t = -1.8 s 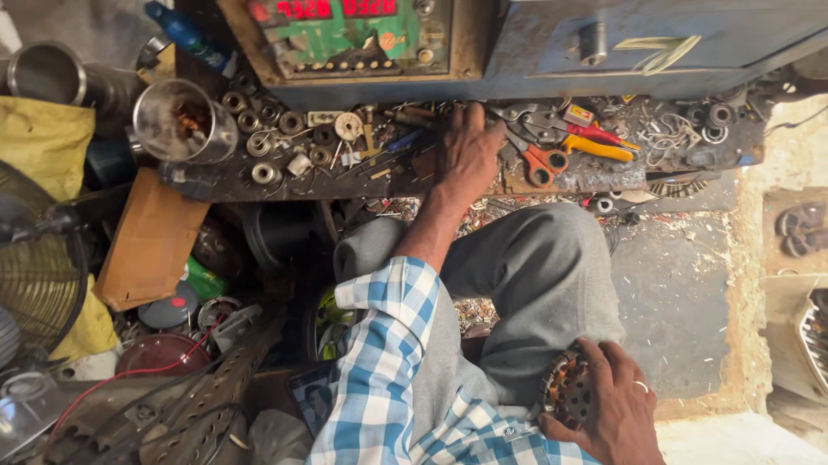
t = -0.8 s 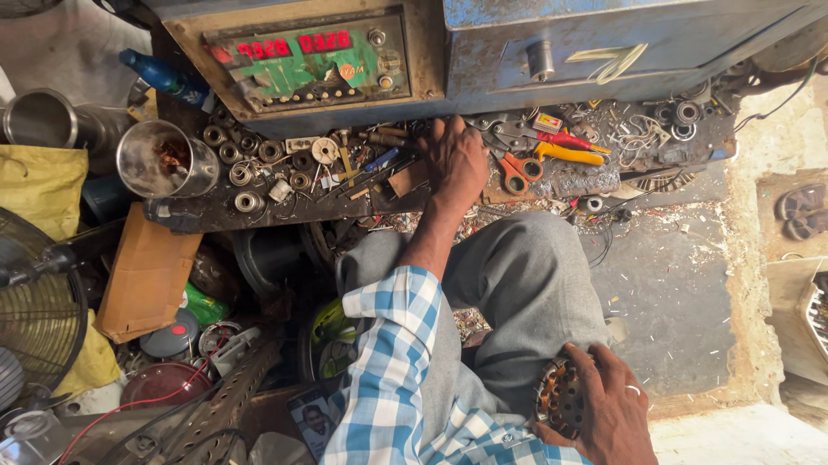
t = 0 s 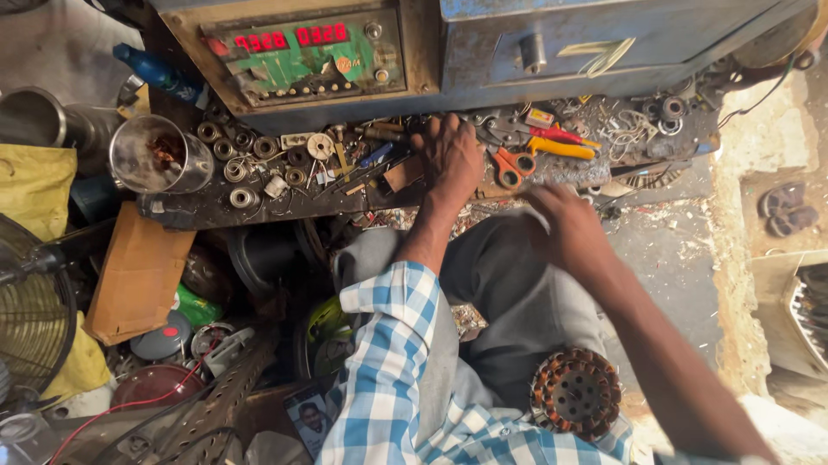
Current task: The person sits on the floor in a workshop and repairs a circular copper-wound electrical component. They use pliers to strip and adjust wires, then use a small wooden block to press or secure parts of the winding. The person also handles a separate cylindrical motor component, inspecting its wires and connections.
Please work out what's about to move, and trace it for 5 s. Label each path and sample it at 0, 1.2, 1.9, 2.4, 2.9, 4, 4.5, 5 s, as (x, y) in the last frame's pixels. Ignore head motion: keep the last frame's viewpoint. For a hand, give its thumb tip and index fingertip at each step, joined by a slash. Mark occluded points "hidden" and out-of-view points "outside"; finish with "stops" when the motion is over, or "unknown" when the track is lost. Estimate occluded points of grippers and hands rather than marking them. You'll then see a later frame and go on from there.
orange-handled scissors: (505, 160) (515, 175) (499, 183) (495, 180) (493, 185) hidden (496, 168) (496, 168)
left hand: (480, 147)/(470, 131) (471, 131)/(469, 126) (489, 139)/(484, 127) (471, 132)/(470, 121) (482, 147)/(479, 131) (473, 137)/(473, 132) (461, 133)/(473, 115) outside
right hand: (528, 218)/(520, 193) (518, 198)/(521, 155) (500, 211)/(501, 168) (499, 205)/(502, 160) (496, 213)/(502, 164) (494, 180)/(497, 170) (502, 236)/(509, 205) (504, 240)/(515, 214)

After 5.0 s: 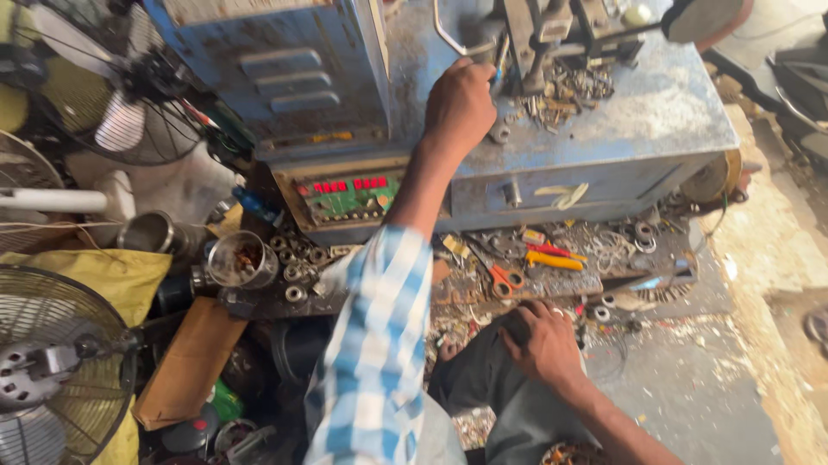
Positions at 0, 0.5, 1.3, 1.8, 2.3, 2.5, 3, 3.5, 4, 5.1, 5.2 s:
left hand: (489, 84)/(493, 79) (498, 77)/(496, 65) (480, 78)/(491, 67) (477, 66)/(481, 55) (481, 92)/(478, 76) (474, 85)/(475, 79) (474, 84)/(475, 73) (476, 82)/(473, 72) (476, 51)/(484, 45) (477, 66)/(476, 57) (475, 60)/(473, 55)

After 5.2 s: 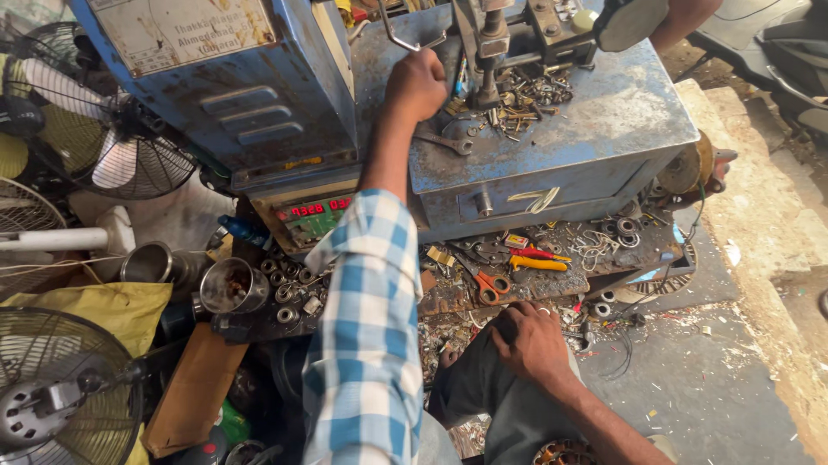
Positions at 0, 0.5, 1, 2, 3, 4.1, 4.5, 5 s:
small thin yellowish sleeve piece: hidden hidden hidden hidden (480, 357) (462, 348) hidden hidden
left hand: (442, 78)/(439, 74) (478, 345)/(480, 341) (474, 375)/(474, 372) (492, 382)/(492, 378) (476, 360)/(474, 356) (456, 344)/(451, 335) (449, 344)/(443, 337) (445, 334)/(447, 324)
right hand: (495, 330)/(506, 309) (500, 354)/(502, 333) (486, 379)/(486, 371) (502, 384)/(503, 378) (681, 400)/(683, 381) outside outside outside

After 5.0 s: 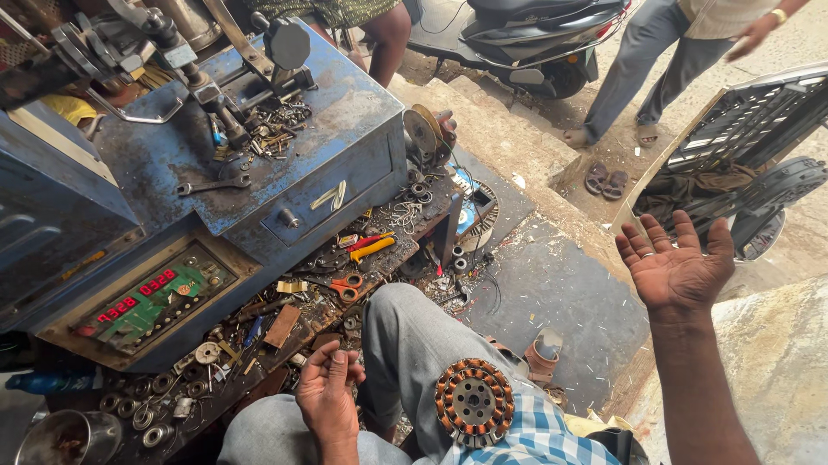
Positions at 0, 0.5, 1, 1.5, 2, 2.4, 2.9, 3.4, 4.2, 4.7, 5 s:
grey motor component with coloured wires: hidden hidden hidden hidden outside outside outside outside outside outside (574, 81)
left hand: (339, 353)/(337, 345) (343, 354)/(341, 347) (346, 355)/(344, 350) (344, 355)/(342, 342) (350, 354)/(350, 346) (339, 349)/(338, 336) (346, 344)/(349, 338) (334, 345)/(332, 334) (349, 350)/(342, 339) (359, 350)/(349, 341) (359, 349)/(349, 338)
right hand: (724, 220)/(675, 211) (709, 221)/(662, 214) (698, 221)/(651, 214) (692, 222)/(645, 213) (680, 220)/(635, 213) (681, 219)/(635, 213) (668, 223)/(553, 207) (674, 221)/(580, 204) (666, 239)/(572, 232) (569, 122)/(622, 87) (540, 95)/(592, 69)

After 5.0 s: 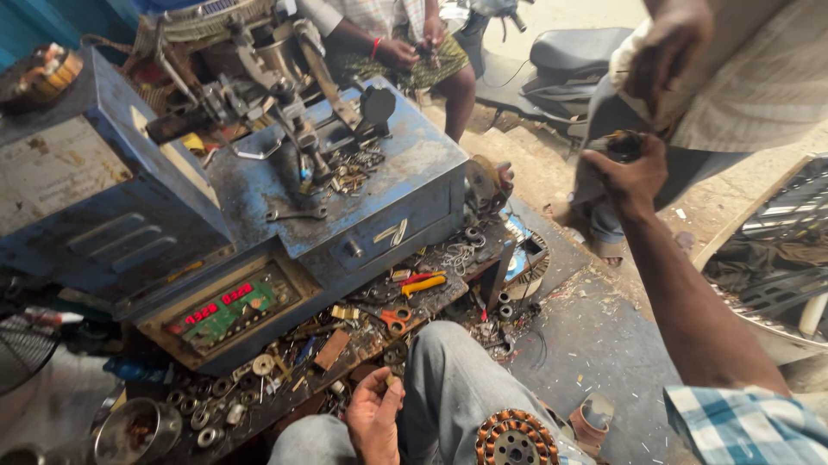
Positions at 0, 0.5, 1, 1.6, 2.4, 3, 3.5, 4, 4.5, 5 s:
grey motor component with coloured wires: (624, 146) (568, 314) (538, 355) (429, 384) (411, 377) (417, 379) (397, 379) (393, 380) (384, 394) (396, 398)
small thin yellowish sleeve piece: (391, 380) (342, 328) hidden hidden hidden hidden hidden hidden hidden hidden
left hand: (397, 383)/(388, 371) (346, 325)/(341, 317) (331, 248)/(311, 244) (508, 426)/(455, 377) (372, 400)/(367, 375) (508, 420)/(449, 360) (480, 411)/(425, 371) (462, 406)/(425, 370) (496, 419)/(427, 363) (492, 411)/(443, 365)
right hand: (589, 152)/(642, 130) (638, 320)/(563, 309) (613, 426)/(544, 377) (497, 443)/(476, 372) (516, 391)/(474, 352) (511, 337)/(476, 359) (498, 370)/(471, 356) (464, 405)/(458, 350) (475, 392)/(459, 354) (495, 346)/(483, 332)

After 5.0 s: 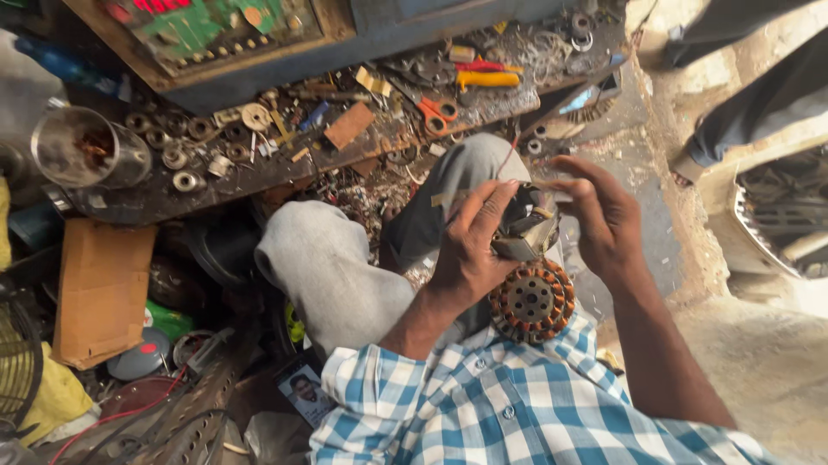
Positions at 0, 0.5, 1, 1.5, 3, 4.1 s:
grey motor component with coloured wires: (525, 222) (520, 242) (531, 228) (506, 208) (458, 187) (467, 201)
left hand: (533, 251)/(510, 181) (519, 258)/(518, 197) (519, 255)/(512, 193) (518, 267)/(507, 182) (442, 180)/(446, 157) (420, 183)/(465, 178)
right hand: (575, 184)/(564, 160) (547, 234)/(538, 228) (646, 182)/(651, 159) (537, 248)/(550, 199) (533, 199)/(527, 191) (528, 217)/(527, 223)

